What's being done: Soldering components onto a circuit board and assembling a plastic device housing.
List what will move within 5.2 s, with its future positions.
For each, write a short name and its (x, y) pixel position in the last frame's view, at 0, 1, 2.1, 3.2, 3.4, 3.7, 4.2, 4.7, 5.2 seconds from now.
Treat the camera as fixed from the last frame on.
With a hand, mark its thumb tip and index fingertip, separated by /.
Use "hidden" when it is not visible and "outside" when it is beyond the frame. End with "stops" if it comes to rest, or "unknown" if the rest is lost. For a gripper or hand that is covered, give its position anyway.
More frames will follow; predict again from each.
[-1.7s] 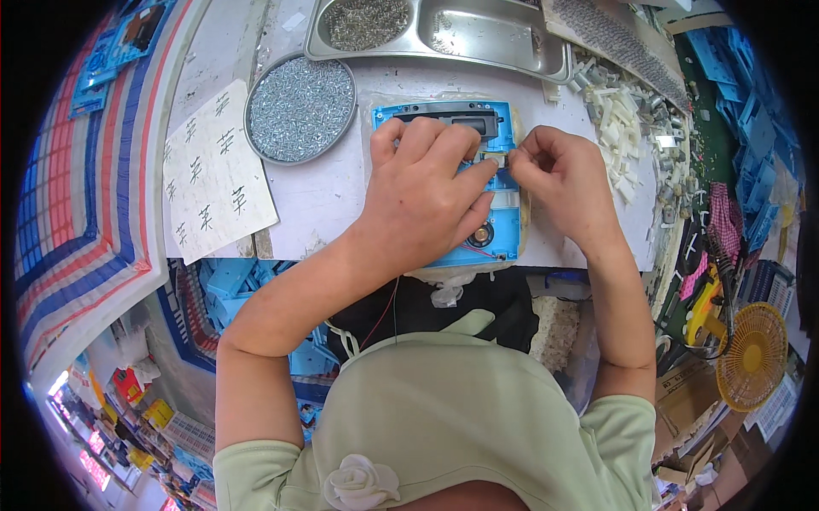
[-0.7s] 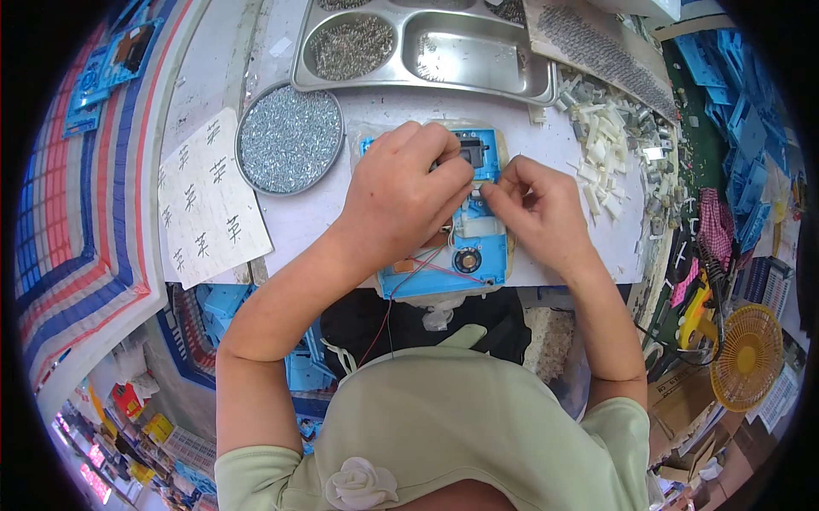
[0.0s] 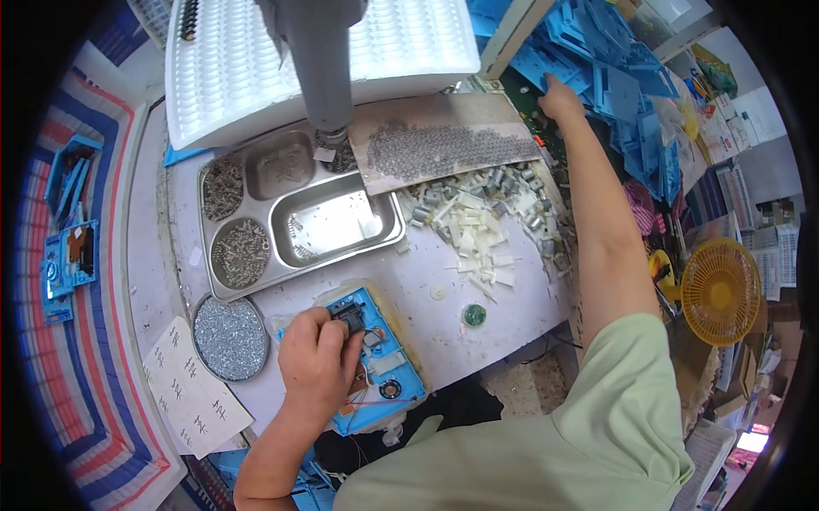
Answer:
blue plastic back cover: hidden (271, 350) (348, 363) (340, 368) stops
left hand: (356, 334)/(340, 330) (298, 374)/(317, 360) (349, 395)/(290, 356) (223, 336)/(218, 339) (222, 334)/(216, 338) (259, 360)/(255, 359) (277, 363)/(274, 364) (290, 349)/(283, 350) (265, 337)/(251, 339)
right hand: (544, 86)/(546, 81) (409, 327)/(403, 265) (424, 384)/(398, 331) (243, 312)/(241, 303) (236, 302)/(234, 292) (260, 290)/(259, 276) (372, 278)/(371, 271) (367, 277)/(364, 269) (415, 317)/(413, 303)

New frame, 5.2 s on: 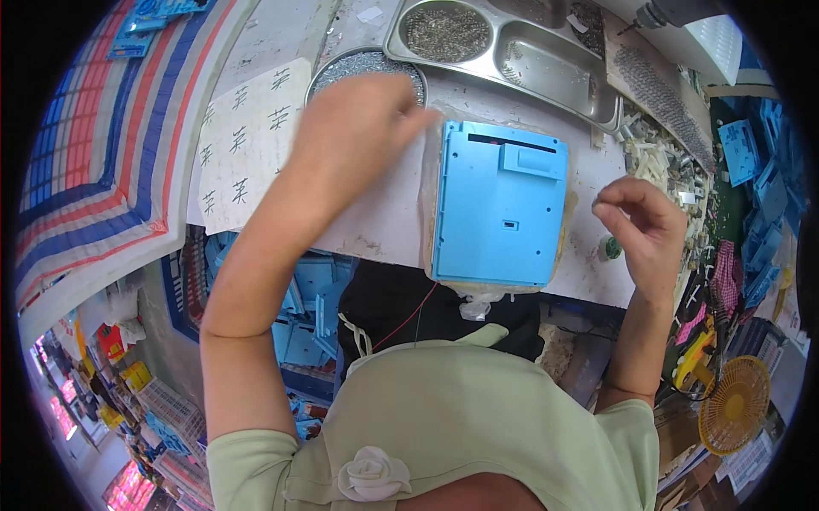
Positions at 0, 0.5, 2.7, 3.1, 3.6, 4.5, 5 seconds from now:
gray electric screwdriver: (672, 11) hidden (682, 300) (707, 322) (702, 348) (687, 365) (689, 330)
left hand: (418, 125)/(398, 117) (347, 110)/(340, 106) (493, 255)/(499, 244) (522, 262)/(535, 246) (532, 282)/(533, 267) (518, 285)/(524, 274) (370, 103)/(364, 97)
right hand: (594, 209)/(600, 196) (545, 213)/(550, 202) (627, 310)/(624, 247) (702, 365)/(703, 290) (688, 405)/(706, 341) (656, 435)/(687, 370) (682, 389)/(686, 303)

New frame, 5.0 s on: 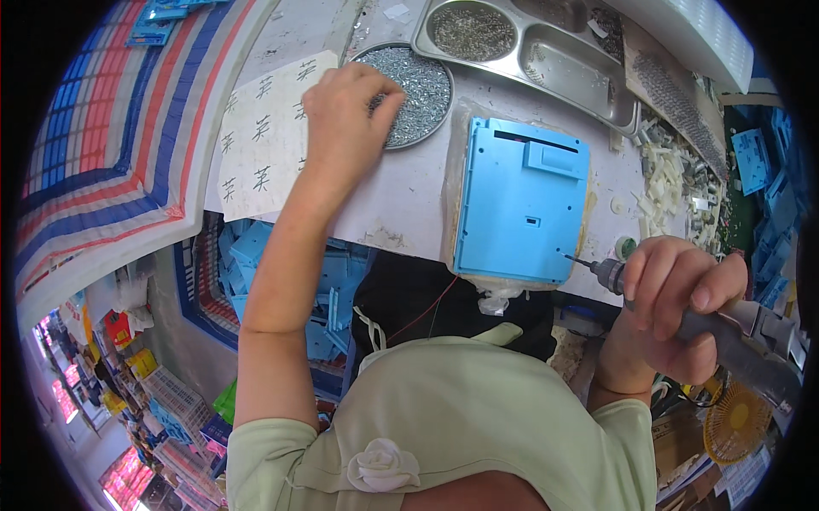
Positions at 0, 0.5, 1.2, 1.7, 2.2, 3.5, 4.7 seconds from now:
gray electric screwdriver: (704, 326) (691, 366) (668, 352) (693, 297) (704, 146) (613, 62) (606, 177)
left hand: (396, 98)/(390, 92) (447, 130)/(443, 118) (519, 242)/(523, 231) (517, 248)/(527, 234) (517, 249)/(526, 237) (396, 109)/(391, 110) (469, 193)/(461, 178)
right hand: (698, 381)/(702, 298) (640, 381)/(654, 330) (575, 319)/(601, 305) (609, 259)/(626, 243) (641, 124)/(638, 130) (564, 61)/(531, 36) (631, 221)/(567, 144)

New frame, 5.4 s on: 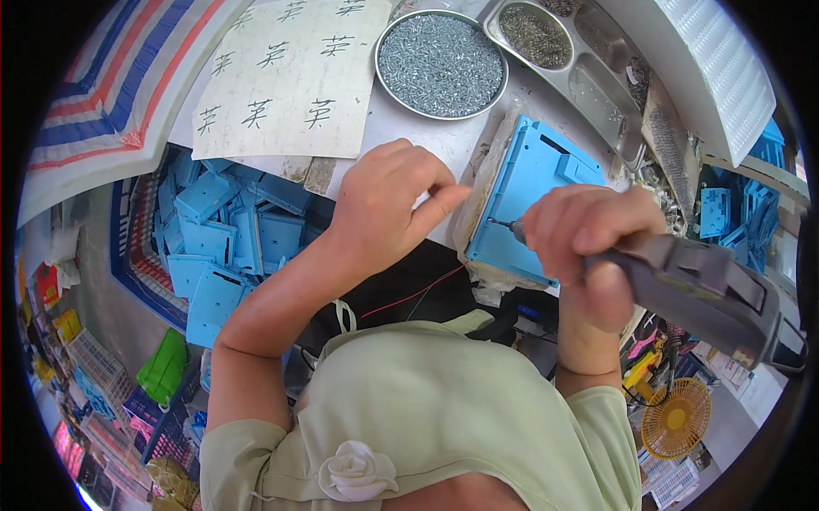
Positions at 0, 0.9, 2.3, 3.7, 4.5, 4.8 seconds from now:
gray electric screwdriver: (665, 281) (660, 329) (655, 331) (722, 283) (716, 58) (716, 58)
blue plastic housing with circuit board: hidden hidden hidden hidden (549, 158) (523, 223)
left hand: (458, 199)/(443, 192) (461, 234)/(491, 200) (535, 241)/(561, 210) unknown
right hand: (583, 287)/(585, 242) (604, 386)/(596, 307) (656, 309)/(651, 283) (728, 272)/(732, 233) (658, 192)/(621, 154) (597, 228)/(557, 217)

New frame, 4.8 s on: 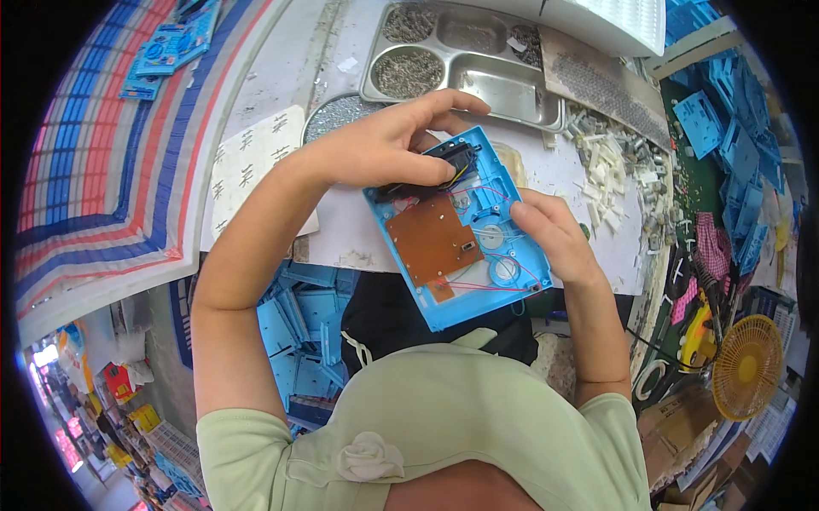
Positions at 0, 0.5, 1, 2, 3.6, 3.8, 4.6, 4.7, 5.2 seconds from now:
blue plastic housing with circuit board: (458, 230) (473, 219) (463, 211) stops
left hand: (441, 178)/(480, 113) (441, 297)/(453, 270) (461, 283)/(470, 240) (444, 302)/(449, 291) (424, 296)/(423, 285) (425, 292)/(425, 281) (416, 289)/(418, 276) (417, 289)/(418, 275) (414, 277)/(417, 259)
right hand: (513, 204)/(483, 212) (529, 224)/(511, 208) (534, 299)/(545, 248) (475, 288)/(469, 255) outside unknown

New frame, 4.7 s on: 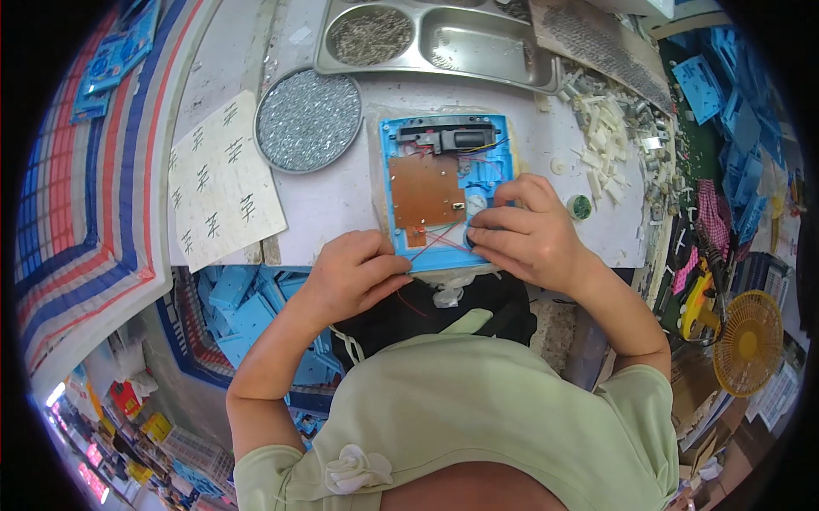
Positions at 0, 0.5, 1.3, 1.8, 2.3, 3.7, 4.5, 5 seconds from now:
white plastic plunger piece: hidden hidden (604, 222) (510, 258) (586, 241) (476, 206) (482, 207) (486, 208)
gray and white plastic button piece: hidden hidden hidden hidden hidden hidden (641, 160) (602, 165)
left hand: (402, 280)/(402, 267) (397, 271)/(399, 252) (475, 82)/(469, 70) (457, 247)/(450, 240) (482, 230)/(483, 219) (446, 196)/(440, 192) (519, 190)/(520, 161) (590, 157)/(582, 158)
right hand: (483, 253)/(475, 235) (597, 188)/(605, 186) (586, 244)/(598, 217) (515, 273)/(519, 248) (580, 263)/(579, 229) (495, 223)/(495, 205) (638, 166)/(646, 157) (584, 182)/(608, 151)

